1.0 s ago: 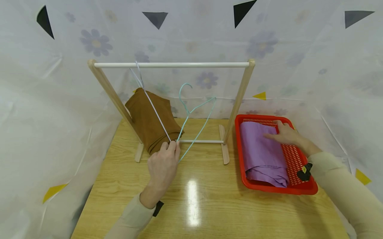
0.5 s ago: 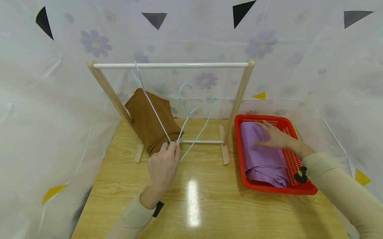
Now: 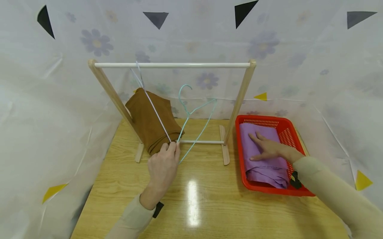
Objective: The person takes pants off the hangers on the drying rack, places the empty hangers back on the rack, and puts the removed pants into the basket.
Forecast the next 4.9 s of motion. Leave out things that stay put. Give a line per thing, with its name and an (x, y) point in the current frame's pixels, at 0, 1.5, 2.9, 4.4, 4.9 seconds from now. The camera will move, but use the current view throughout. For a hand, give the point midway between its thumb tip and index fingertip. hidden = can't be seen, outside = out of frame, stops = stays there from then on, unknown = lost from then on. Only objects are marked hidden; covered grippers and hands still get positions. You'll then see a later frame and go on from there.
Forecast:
right hand: (252, 147) (252, 165) (266, 168) (271, 163) (266, 139)

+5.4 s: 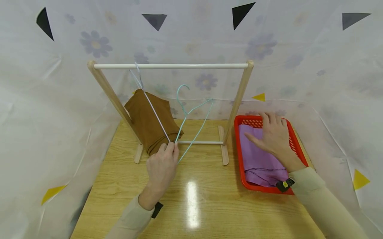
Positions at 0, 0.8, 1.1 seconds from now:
right hand: (254, 124) (241, 107) (238, 105)

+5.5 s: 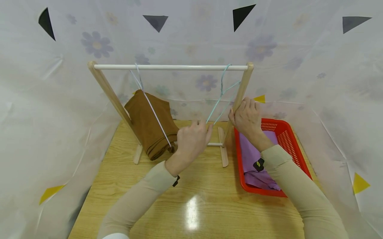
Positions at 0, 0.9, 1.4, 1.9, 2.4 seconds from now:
left hand: (208, 128) (199, 123) (177, 117) (160, 111) (159, 111)

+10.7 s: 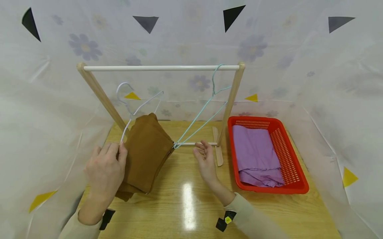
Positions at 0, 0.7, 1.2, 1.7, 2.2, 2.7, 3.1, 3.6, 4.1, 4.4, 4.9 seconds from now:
pale lavender hanger: (132, 116) (133, 114) (132, 114) (130, 114) (129, 114) (129, 115) (129, 114) (132, 113) (129, 112) (126, 113) (124, 113)
folded brown pants: (145, 153) (145, 152) (144, 152) (144, 151) (144, 151) (143, 149) (143, 147) (147, 142) (149, 138) (152, 135) (158, 130)
right hand: (199, 145) (170, 152) (156, 153) (154, 153) (158, 145) (155, 137) (152, 134) (157, 127) (162, 122) (165, 119) (173, 113)

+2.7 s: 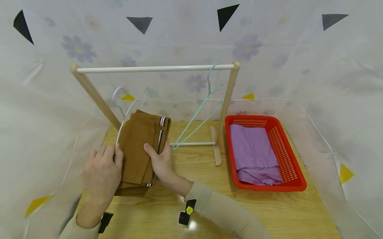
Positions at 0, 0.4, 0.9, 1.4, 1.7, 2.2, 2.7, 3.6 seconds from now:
folded brown pants: (140, 150) (140, 148) (143, 143) (145, 139) (147, 136) (154, 131) (165, 127) (175, 130)
right hand: (151, 138) (149, 135) (153, 128) (158, 123) (161, 119) (169, 113) (185, 111) (201, 114)

